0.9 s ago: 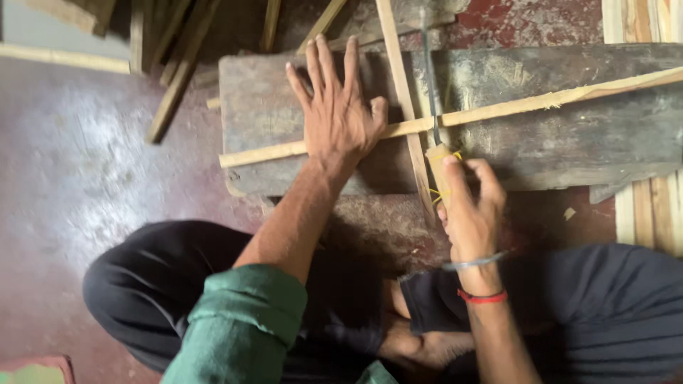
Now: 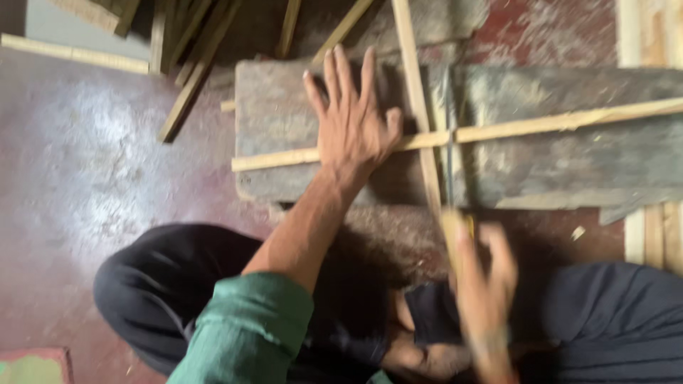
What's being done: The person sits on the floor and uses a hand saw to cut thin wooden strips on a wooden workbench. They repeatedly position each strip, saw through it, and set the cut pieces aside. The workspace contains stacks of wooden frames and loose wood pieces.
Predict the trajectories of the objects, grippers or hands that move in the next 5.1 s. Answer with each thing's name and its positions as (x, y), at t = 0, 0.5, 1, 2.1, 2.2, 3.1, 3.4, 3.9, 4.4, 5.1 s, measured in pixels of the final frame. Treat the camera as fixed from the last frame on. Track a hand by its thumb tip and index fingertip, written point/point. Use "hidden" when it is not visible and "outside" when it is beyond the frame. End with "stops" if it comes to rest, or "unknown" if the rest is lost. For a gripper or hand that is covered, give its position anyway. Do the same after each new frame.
hand saw with wooden handle: (450, 197) (452, 165) (463, 186) (447, 136) (448, 170) (450, 150) (439, 121) (460, 141) (460, 135) (501, 131)
short pale wooden strip: (341, 151) (338, 146) (349, 143) (338, 141) (333, 137) (335, 124) (334, 131) (331, 123) (341, 122) (343, 146)
long thin wooden strip: (571, 121) (576, 108) (575, 110) (562, 103) (570, 97) (556, 51) (559, 73) (565, 48) (516, 51) (516, 51)
left hand: (387, 101)/(353, 42) (396, 113)/(367, 52) (389, 96)/(357, 35) (397, 106)/(365, 43) (396, 94)/(365, 25) (389, 83)/(356, 31) (386, 84)/(351, 16) (386, 71)/(353, 1) (390, 98)/(354, 32) (387, 102)/(361, 64)
right hand: (458, 220)/(457, 214) (466, 210)/(460, 212) (475, 212)/(467, 204) (465, 189)/(459, 197) (464, 202)/(458, 201) (475, 195)/(468, 203) (466, 151)/(462, 161) (484, 169)/(482, 174) (475, 182)/(471, 191) (499, 161)/(522, 152)

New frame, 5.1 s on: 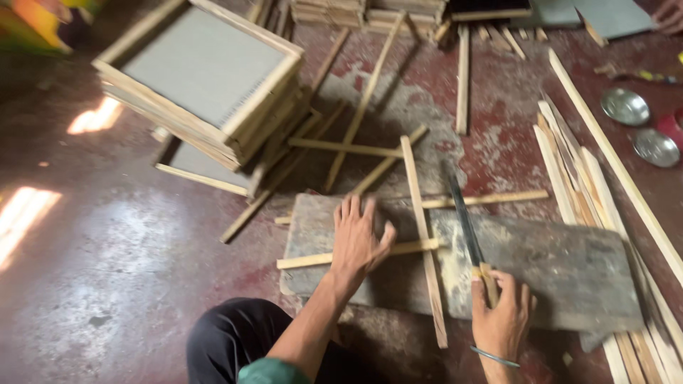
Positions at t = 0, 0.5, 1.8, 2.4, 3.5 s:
hand saw with wooden handle: (474, 252) (478, 249) (445, 317) (425, 322) (425, 322)
short pale wooden strip: (357, 254) (322, 191) (362, 268) (384, 261) (393, 260)
short pale wooden strip: (346, 148) (346, 148) (334, 291) (354, 279) (361, 276)
left hand: (393, 225)/(375, 198) (335, 184)/(330, 183) (360, 265)/(371, 261) (376, 258)/(387, 246) (379, 261)/(392, 244)
right hand: (477, 278)/(493, 272) (477, 288)/(499, 282) (471, 333)/(489, 318) (393, 355)/(402, 324) (408, 352)/(418, 324)

